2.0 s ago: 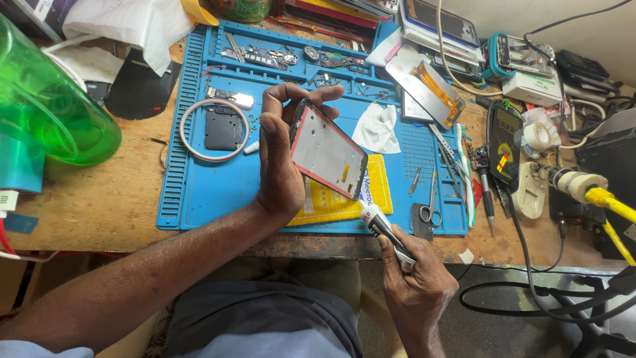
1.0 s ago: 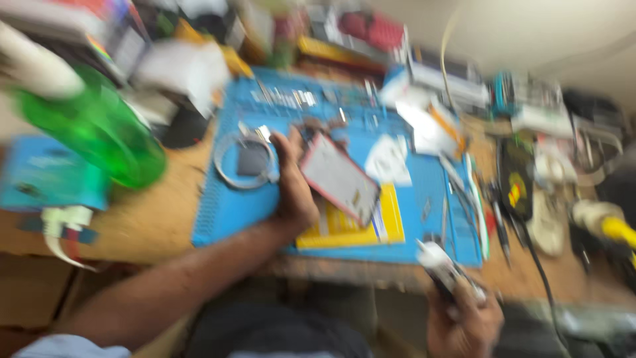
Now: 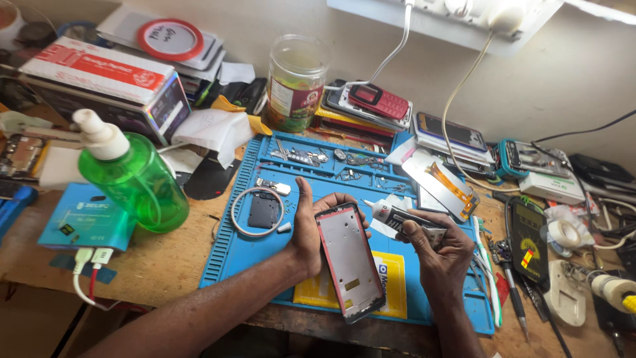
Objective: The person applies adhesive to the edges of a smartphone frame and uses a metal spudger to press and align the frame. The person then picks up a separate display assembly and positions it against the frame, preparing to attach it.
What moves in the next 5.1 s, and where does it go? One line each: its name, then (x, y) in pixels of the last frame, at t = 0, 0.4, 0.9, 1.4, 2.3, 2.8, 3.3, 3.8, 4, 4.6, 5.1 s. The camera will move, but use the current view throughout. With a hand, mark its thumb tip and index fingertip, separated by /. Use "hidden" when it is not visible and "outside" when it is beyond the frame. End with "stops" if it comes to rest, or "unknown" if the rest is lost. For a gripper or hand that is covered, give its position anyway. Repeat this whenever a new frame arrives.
red-edged smartphone frame: (350, 261) (349, 269) (349, 269) (348, 269) (347, 268) (347, 267) (350, 267) (347, 272) (351, 276) stops
black and white adhesive tube: (407, 222) (409, 229) (405, 229) (404, 228) (405, 229) (420, 222) (412, 233) (436, 274) (442, 281) (480, 305) (448, 301)
left hand: (294, 180)/(352, 207) (303, 179)/(358, 211) (304, 180)/(358, 212) (304, 181)/(357, 211) (304, 181)/(356, 211) (299, 179)/(354, 210) (294, 180)/(359, 207) (307, 181)/(360, 214) (307, 162)/(350, 209) (319, 166)/(321, 159) (315, 234)/(315, 219)
right hand: (407, 224)/(411, 214) (410, 229)/(413, 219) (405, 231)/(408, 221) (404, 231)/(407, 220) (405, 231)/(408, 222) (419, 226)/(424, 218) (417, 236)/(421, 226) (449, 277)/(443, 273) (452, 286)/(451, 281) (502, 314)/(480, 290) (476, 313)/(460, 291)

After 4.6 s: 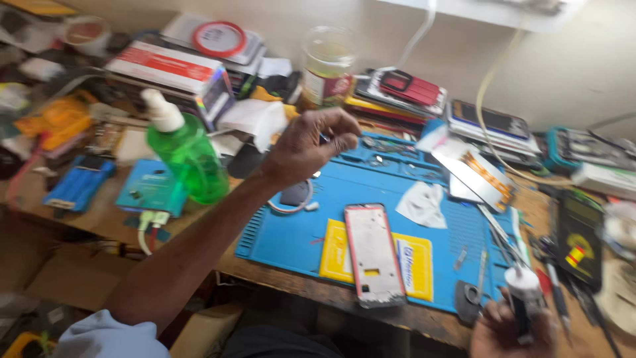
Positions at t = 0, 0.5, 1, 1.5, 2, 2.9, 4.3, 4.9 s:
black and white adhesive tube: (524, 301) (485, 291) (533, 332) (509, 319) outside outside (252, 264) (315, 273)
white wiping tissue: (421, 205) (421, 205) (437, 217) (469, 274) (387, 329) (299, 308) (255, 180) (255, 180)
small white tube cap: (312, 207) (312, 207) (312, 207) (312, 207) (312, 207) (312, 207) hidden (375, 270)
left hand: (352, 140)/(355, 134) (346, 207)/(347, 194) (442, 219)/(442, 207) (492, 253)/(494, 263) (385, 312)/(381, 306) (285, 311)/(286, 301) (239, 237)/(264, 225) (319, 289)/(331, 264)
right hand: (549, 313)/(525, 286) (516, 305)/(499, 282) (563, 350)/(557, 339) (531, 334)/(527, 317) outside outside (327, 224)/(316, 206) (369, 269)/(374, 253)

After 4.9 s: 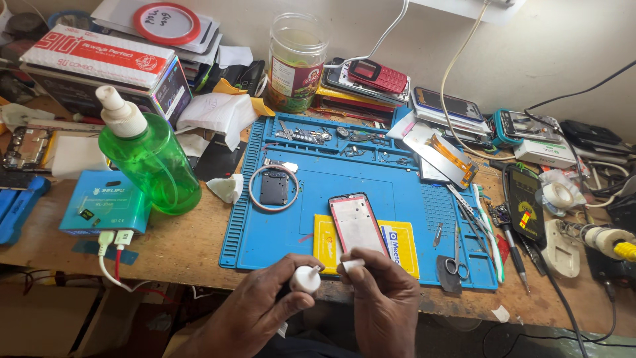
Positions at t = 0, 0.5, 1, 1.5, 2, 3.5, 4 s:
red-edged smartphone frame: (359, 233) (359, 233) (359, 233) (359, 233) (359, 233) (362, 231) (361, 254)
black and white adhesive tube: (303, 282) (307, 284) (306, 284) (303, 288) (308, 293) hidden (244, 165)
small white tube cap: (353, 265) (346, 263) (342, 262) (342, 269) (345, 285) (288, 150) (282, 155)
flat yellow Meetoo packet: (367, 247) (367, 247) (367, 247) (367, 247) (367, 247) (367, 247) (362, 269)
left hand: (312, 298)/(317, 269) (319, 300)/(319, 275) (316, 300)/(316, 274) (314, 310)/(311, 274) (318, 315)/(316, 282) (267, 161)/(269, 149) (312, 244)/(324, 199)
right hand: (353, 267)/(355, 250) (354, 266)/(347, 254) (346, 266)/(341, 255) (346, 273)/(341, 260) (347, 292)/(343, 275) (350, 278)/(399, 227) (394, 297)/(405, 227)

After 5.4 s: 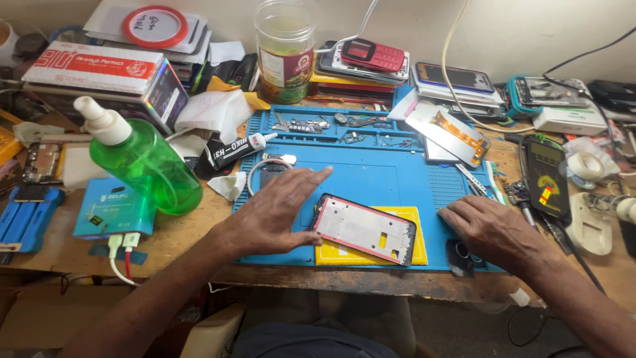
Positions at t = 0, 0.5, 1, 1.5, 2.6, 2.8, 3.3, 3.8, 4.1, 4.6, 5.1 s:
red-edged smartphone frame: (364, 230) (364, 230) (369, 229) (375, 236) stops
small metal spudger blade: hidden hidden (468, 251) (436, 221) (427, 220) (425, 220) stops
left hand: (318, 244)/(325, 168) (322, 248)/(332, 175) (330, 245)/(341, 179) (352, 251)/(368, 215) (382, 272)/(379, 230) stops
right hand: (461, 226)/(440, 207) (454, 218)/(450, 209) (469, 262)/(477, 253) (439, 229)/(446, 216) (432, 224)/(435, 220) stops

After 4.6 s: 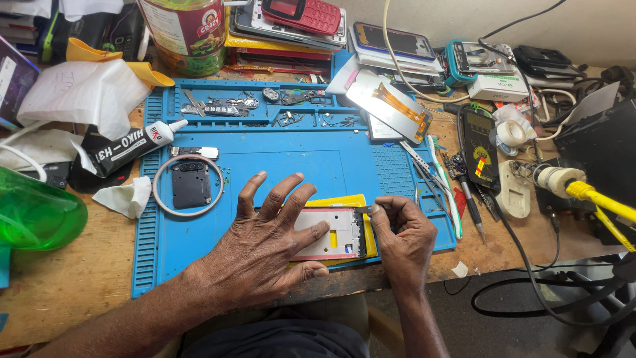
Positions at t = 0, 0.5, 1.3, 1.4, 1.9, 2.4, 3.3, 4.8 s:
left hand: (325, 277)/(321, 226) (325, 277)/(320, 227) (324, 276)/(320, 226) (324, 276)/(320, 226) (323, 275)/(319, 226) (324, 276)/(319, 226) (324, 274)/(320, 225) (346, 213)/(352, 210)
right hand: (375, 207)/(376, 202) (376, 208)/(376, 202) (374, 207)/(375, 202) (374, 208)/(375, 202) (373, 208)/(375, 202) (372, 212)/(373, 206) (372, 212)/(373, 204) (370, 219)/(371, 209)

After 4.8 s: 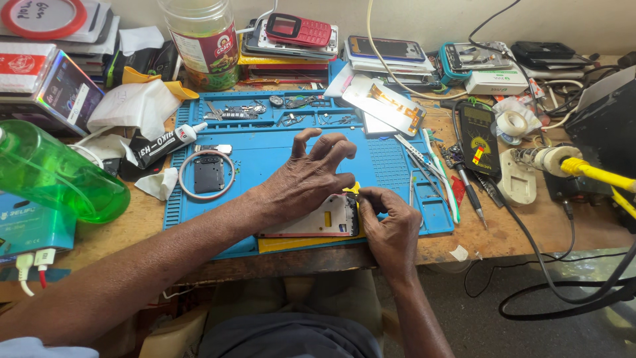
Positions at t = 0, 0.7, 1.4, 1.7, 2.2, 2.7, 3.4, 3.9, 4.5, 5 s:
red-edged smartphone frame: (318, 218) (317, 217) (316, 218) (316, 219) (309, 214) (309, 214) (309, 214) (309, 214) (309, 214) (308, 207)
small metal spudger blade: (358, 196) (357, 195) (354, 195) (353, 195) (354, 196) (354, 200) (375, 205) (386, 228) (375, 223) (365, 218)
left hand: (337, 193)/(342, 190) (336, 186)/(342, 182) (336, 195)/(337, 193) (340, 195)/(340, 194) (317, 180)/(327, 180) (44, 199)/(45, 168) (47, 260)/(32, 239) (262, 260)/(258, 180) (294, 277)/(295, 245) (310, 264)/(311, 228)
right hand: (362, 199)/(361, 190) (361, 199)/(362, 189) (359, 200)/(358, 190) (357, 200)/(357, 190) (358, 200)/(360, 191) (359, 202)/(360, 192) (386, 207)/(388, 201) (393, 236)/(398, 227) (369, 271)/(371, 262) (377, 214)/(381, 202)

